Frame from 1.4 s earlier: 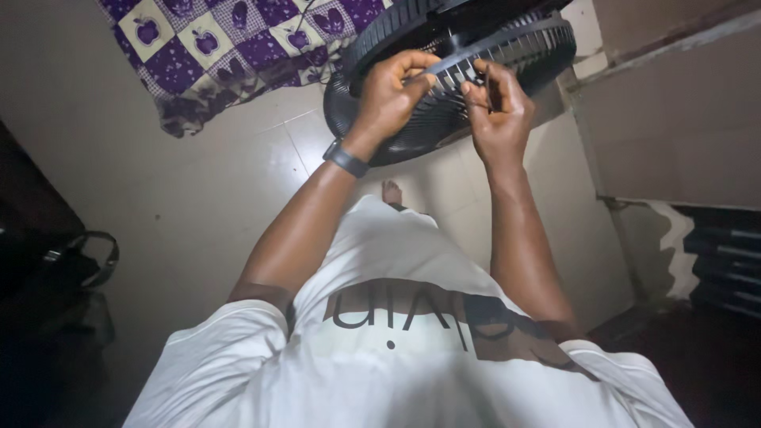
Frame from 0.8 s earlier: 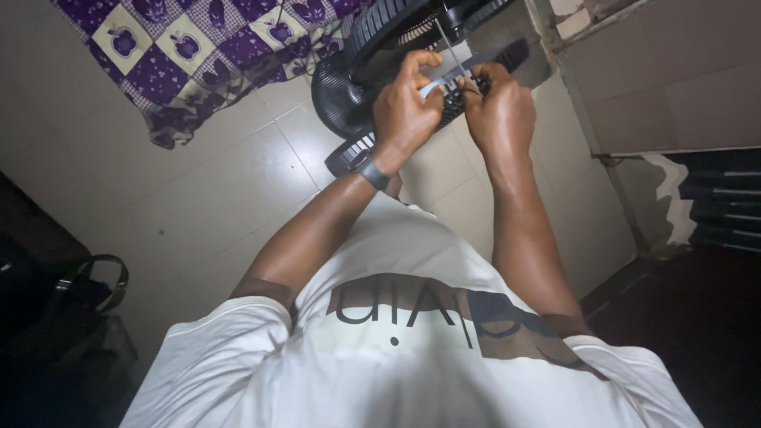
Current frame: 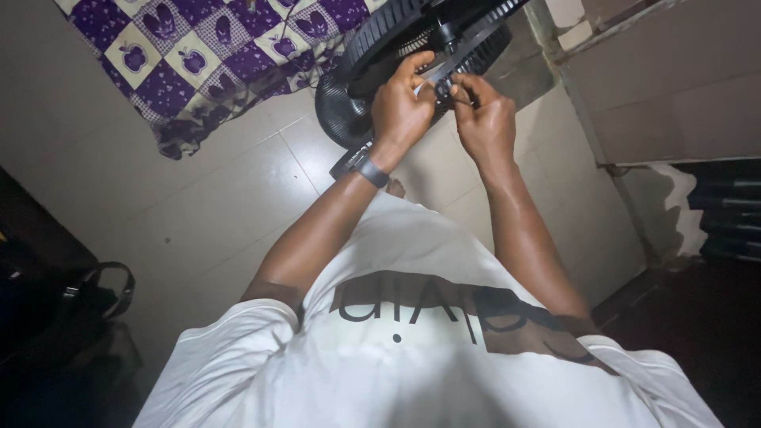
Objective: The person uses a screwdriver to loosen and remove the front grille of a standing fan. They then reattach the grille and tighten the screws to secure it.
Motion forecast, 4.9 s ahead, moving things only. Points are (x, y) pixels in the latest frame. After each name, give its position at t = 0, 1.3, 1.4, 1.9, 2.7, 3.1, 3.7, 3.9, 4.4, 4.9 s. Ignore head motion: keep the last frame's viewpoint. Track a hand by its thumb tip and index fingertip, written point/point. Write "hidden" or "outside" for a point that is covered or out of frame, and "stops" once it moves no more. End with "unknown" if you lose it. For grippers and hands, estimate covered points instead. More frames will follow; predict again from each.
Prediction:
black front fan grille: (438, 89) (502, 44) (512, 37) (513, 14) (447, 66) (477, 41) (477, 36) (481, 34) (449, 63) (461, 47)
orange-handled screwdriver: (466, 93) (574, 43) (560, 63) (536, 45) (477, 88) (502, 84) (497, 83) (509, 78) (507, 92) (507, 85)
left hand: (427, 84)/(428, 54) (460, 32)/(468, 3) (470, 30)/(478, 5) outside (441, 44)/(462, 19) (461, 26)/(483, 7) (473, 10)/outside (462, 14)/outside (418, 12)/outside (430, 18)/outside
right hand: (453, 88)/(457, 77) (550, 31)/(555, 29) (531, 46)/(535, 42) (521, 33)/(525, 20) (467, 74)/(469, 65) (478, 58)/(487, 49) (481, 51)/(489, 40) (493, 51)/(499, 43) (491, 63)/(494, 58) (489, 59)/(494, 54)

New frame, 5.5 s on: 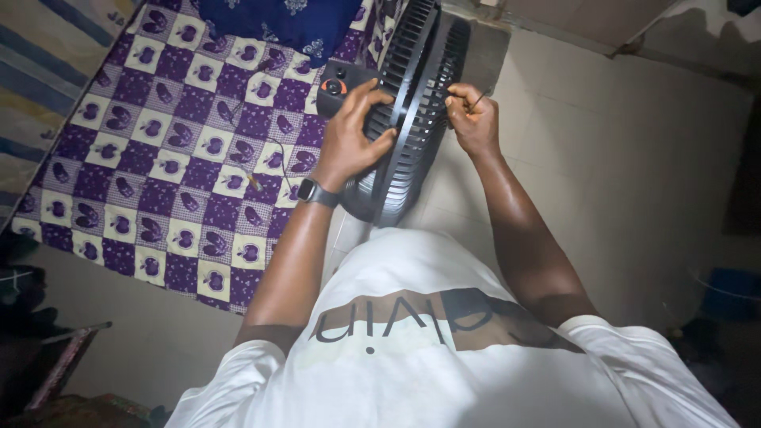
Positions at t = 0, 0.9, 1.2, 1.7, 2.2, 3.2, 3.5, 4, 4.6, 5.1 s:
black front fan grille: (423, 119) (427, 115) (429, 109) (438, 86) (430, 75) (430, 76) (426, 76) (433, 70) (418, 86) (419, 81)
orange-handled screwdriver: (476, 105) (456, 106) (446, 122) (444, 122) (442, 119) (444, 118) (443, 116) (481, 90) (455, 89) (453, 88)
left hand: (392, 133)/(387, 98) (399, 95)/(399, 64) (423, 118)/(401, 64) (429, 131)/(393, 77) (424, 130)/(397, 79) (427, 124)/(401, 75) (425, 131)/(367, 82) (424, 130)/(371, 83) (422, 126)/(385, 90) (427, 129)/(400, 92)
right hand: (449, 99)/(448, 93) (441, 98)/(445, 89) (437, 99)/(442, 90) (438, 97)/(443, 86) (433, 92)/(438, 82) (436, 90)/(439, 81) (434, 92)/(435, 81) (455, 77)/(458, 70) (447, 68)/(440, 77) (449, 66)/(437, 81)

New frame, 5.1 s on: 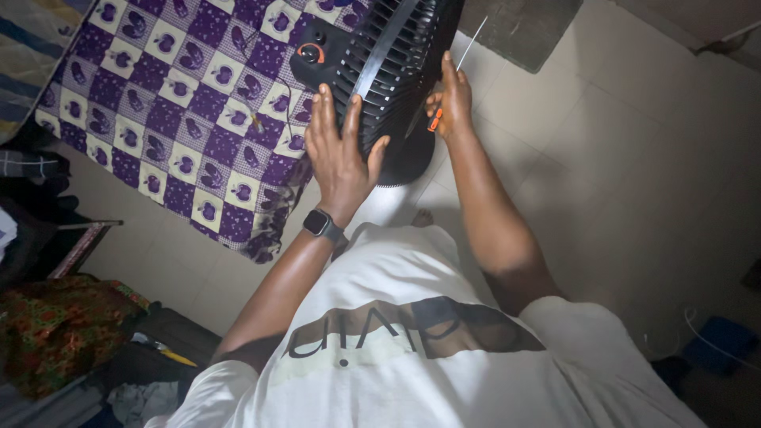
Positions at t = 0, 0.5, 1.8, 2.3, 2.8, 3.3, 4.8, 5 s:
black front fan grille: (402, 71) (402, 70) (419, 60) (411, 59) (424, 73) (412, 64) (407, 61) (411, 54)
orange-handled screwdriver: (453, 78) (459, 80) outside outside outside outside outside outside
left hand: (384, 137)/(352, 95) (376, 130)/(347, 89) (394, 121)/(340, 84) (398, 122)/(345, 101) (407, 139)/(365, 116) (400, 129)/(354, 107) (384, 119)/(340, 92) (383, 121)/(340, 93)
right hand: (449, 54)/(441, 65) (446, 58)/(447, 57) outside outside outside outside outside outside

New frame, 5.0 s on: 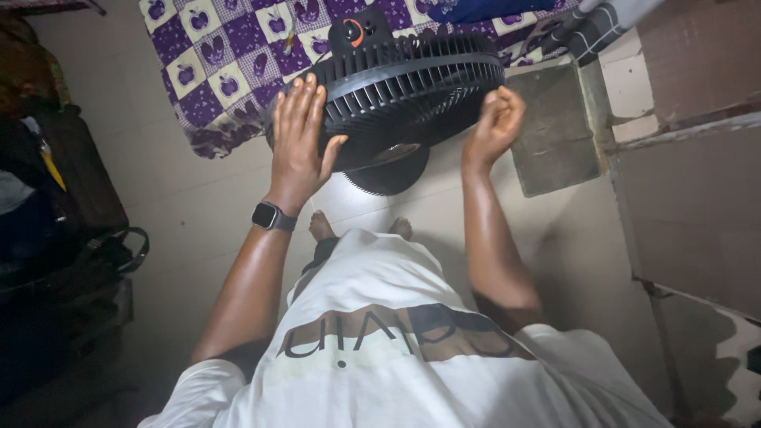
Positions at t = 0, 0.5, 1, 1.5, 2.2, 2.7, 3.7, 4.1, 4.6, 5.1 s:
black front fan grille: (402, 111) (400, 113) (400, 106) (390, 102) (384, 105) (384, 103) (390, 111) (389, 113) (391, 117) (389, 110)
orange-handled screwdriver: (499, 113) (433, 152) (427, 141) (422, 129) (442, 108) (427, 119) (442, 129) (440, 135) (442, 142) (437, 128)
left hand: (343, 139)/(320, 90) (341, 138)/(318, 87) (346, 134)/(323, 85) (347, 129)/(323, 80) (321, 155)/(261, 115) (324, 155)/(270, 117) (326, 165)/(277, 139) (326, 165)/(276, 139) (327, 168)/(277, 142) (325, 162)/(276, 134)
right hand: (492, 99)/(494, 98) (417, 137)/(424, 118) (405, 127)/(429, 93) (393, 120)/(424, 87) (408, 100)/(426, 79) (400, 96)/(418, 80) (412, 116)/(428, 97) (412, 120)/(427, 103) (413, 125)/(427, 107) (410, 111)/(426, 95)

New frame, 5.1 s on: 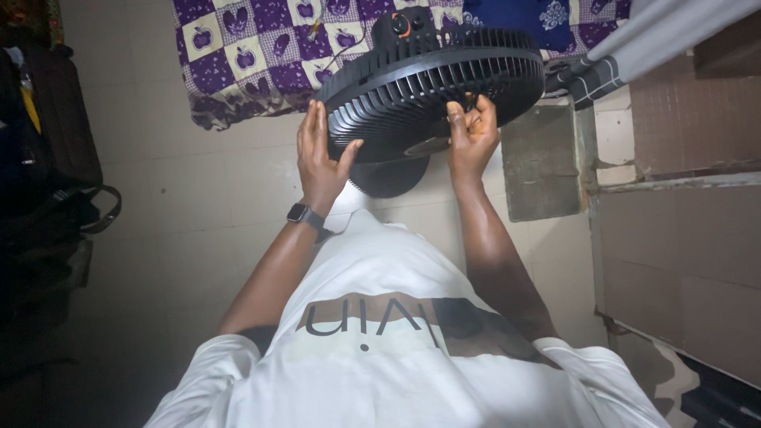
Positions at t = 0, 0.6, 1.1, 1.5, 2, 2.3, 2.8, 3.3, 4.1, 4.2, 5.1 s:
black front fan grille: (433, 102) (428, 98) (427, 98) (433, 105) (434, 106) (431, 112) (435, 103) (437, 103) (440, 98) (440, 97) (451, 105)
left hand: (359, 142)/(319, 104) (351, 137)/(312, 98) (409, 96)/(377, 21) (416, 113)/(407, 27) (421, 119)/(395, 32) (423, 115)/(398, 28) (421, 117)/(398, 27) (426, 115)/(409, 27) (423, 122)/(413, 22) (424, 120)/(410, 22) (443, 118)/(405, 38)

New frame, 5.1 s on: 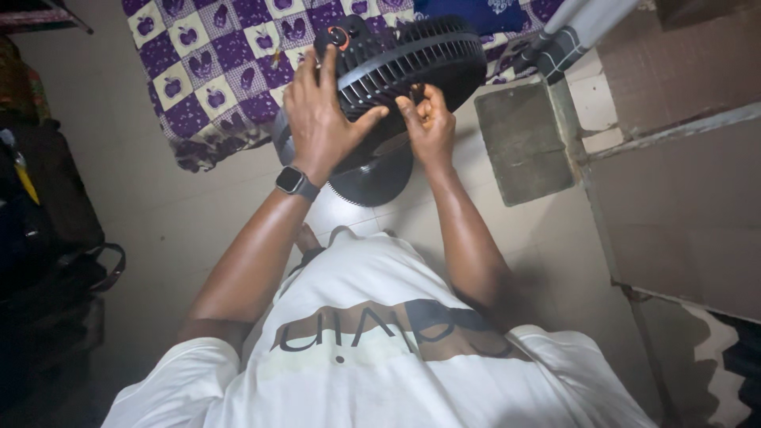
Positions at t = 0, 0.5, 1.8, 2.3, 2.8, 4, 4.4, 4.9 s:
black front fan grille: (390, 99) (392, 108) (351, 132) (354, 126) (376, 115) (378, 105) (375, 108) (382, 120)
orange-handled screwdriver: (427, 121) (427, 126) (373, 130) (382, 138) (419, 131) (410, 120) (412, 124) (415, 132)
left hand: (384, 113)/(325, 43) (383, 124)/(332, 64) (352, 131)/(315, 70) (351, 124)/(315, 62) (359, 117)/(324, 55) (361, 117)/(314, 51) (359, 123)/(332, 64) (361, 132)/(327, 72)
right hand: (400, 100)/(414, 89) (403, 107)/(424, 86) (355, 125)/(367, 113) (366, 122)/(377, 104) (400, 120)/(409, 108) (389, 117)/(407, 100) (396, 111)/(403, 106) (401, 119)/(407, 119)

